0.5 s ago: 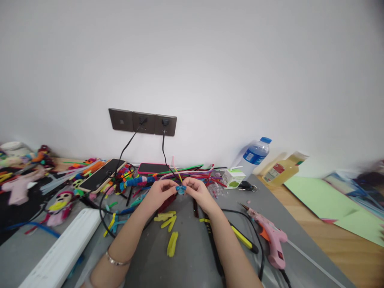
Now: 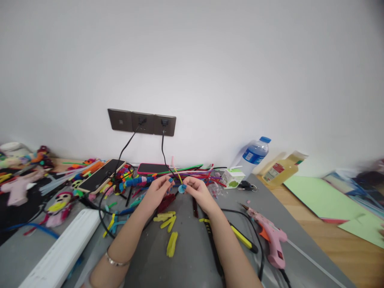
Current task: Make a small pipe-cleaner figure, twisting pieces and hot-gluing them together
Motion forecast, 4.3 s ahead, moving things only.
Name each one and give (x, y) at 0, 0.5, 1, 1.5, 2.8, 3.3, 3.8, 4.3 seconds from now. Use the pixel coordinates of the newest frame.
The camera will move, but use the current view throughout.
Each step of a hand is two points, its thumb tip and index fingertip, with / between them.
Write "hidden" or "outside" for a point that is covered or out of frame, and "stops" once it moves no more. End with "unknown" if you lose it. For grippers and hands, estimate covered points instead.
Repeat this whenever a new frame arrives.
left hand: (175, 179)/(173, 187) (181, 188)/(177, 192) (178, 185)/(174, 189) (178, 184)/(175, 187) (179, 188)/(177, 187) stops

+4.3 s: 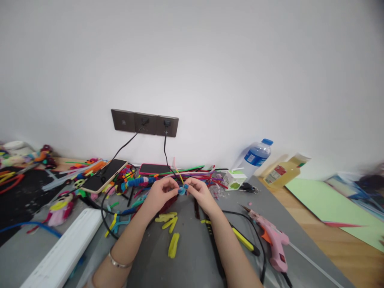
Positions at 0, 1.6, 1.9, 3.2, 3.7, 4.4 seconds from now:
blue pipe-cleaner coil with yellow stem: (182, 190) (177, 182) (177, 180) (169, 172) stops
pink hot glue gun: (272, 236) (269, 234) (278, 237) (200, 187) stops
left hand: (182, 190)/(178, 190) (179, 183)/(170, 184) (178, 182)/(169, 183) (167, 175)/(161, 177) (167, 177)/(163, 181) (167, 178)/(165, 181)
right hand: (183, 185)/(184, 189) (271, 232)/(285, 251) (269, 238)/(282, 259) (195, 194)/(189, 196) (194, 192)/(191, 197) (194, 193)/(197, 207)

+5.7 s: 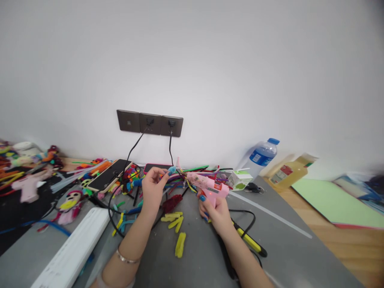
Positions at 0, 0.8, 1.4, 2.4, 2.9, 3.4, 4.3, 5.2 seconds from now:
blue pipe-cleaner coil with yellow stem: (172, 170) (181, 178) (188, 188) (183, 183) stops
pink hot glue gun: (211, 189) (312, 247) (297, 246) (300, 243) stops
left hand: (169, 174)/(164, 176) (179, 180)/(172, 181) (188, 191)/(177, 188) (182, 184)/(179, 182) (182, 185)/(181, 183) (184, 185)/(182, 183) (182, 184)/(180, 181) (183, 186)/(182, 184)
right hand: (201, 194)/(198, 198) (299, 250)/(297, 254) (309, 254)/(307, 253) (189, 180)/(190, 181) stops

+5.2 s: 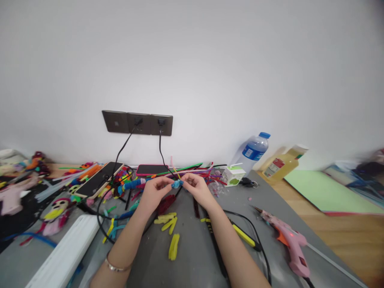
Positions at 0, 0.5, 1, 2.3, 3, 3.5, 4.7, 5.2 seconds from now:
blue pipe-cleaner coil with yellow stem: (176, 184) (176, 183) (170, 177) (173, 180) stops
left hand: (175, 186)/(174, 185) (173, 185)/(174, 184) (170, 179)/(168, 177) (173, 180)/(171, 179) stops
right hand: (180, 182)/(182, 183) (179, 183)/(179, 183) (182, 180)/(178, 177) (181, 179)/(175, 178) stops

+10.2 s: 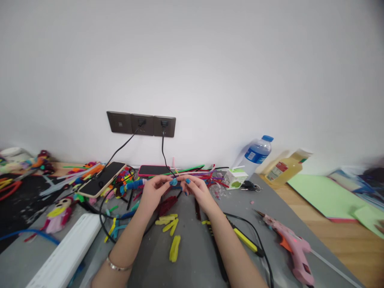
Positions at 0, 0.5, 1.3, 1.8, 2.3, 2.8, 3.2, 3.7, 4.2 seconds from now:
right hand: (185, 179)/(176, 180) (186, 179)/(176, 180) (193, 173)/(184, 173) (187, 177)/(181, 179) (189, 176)/(185, 178) (186, 178)/(189, 185) (182, 180)/(182, 183) stops

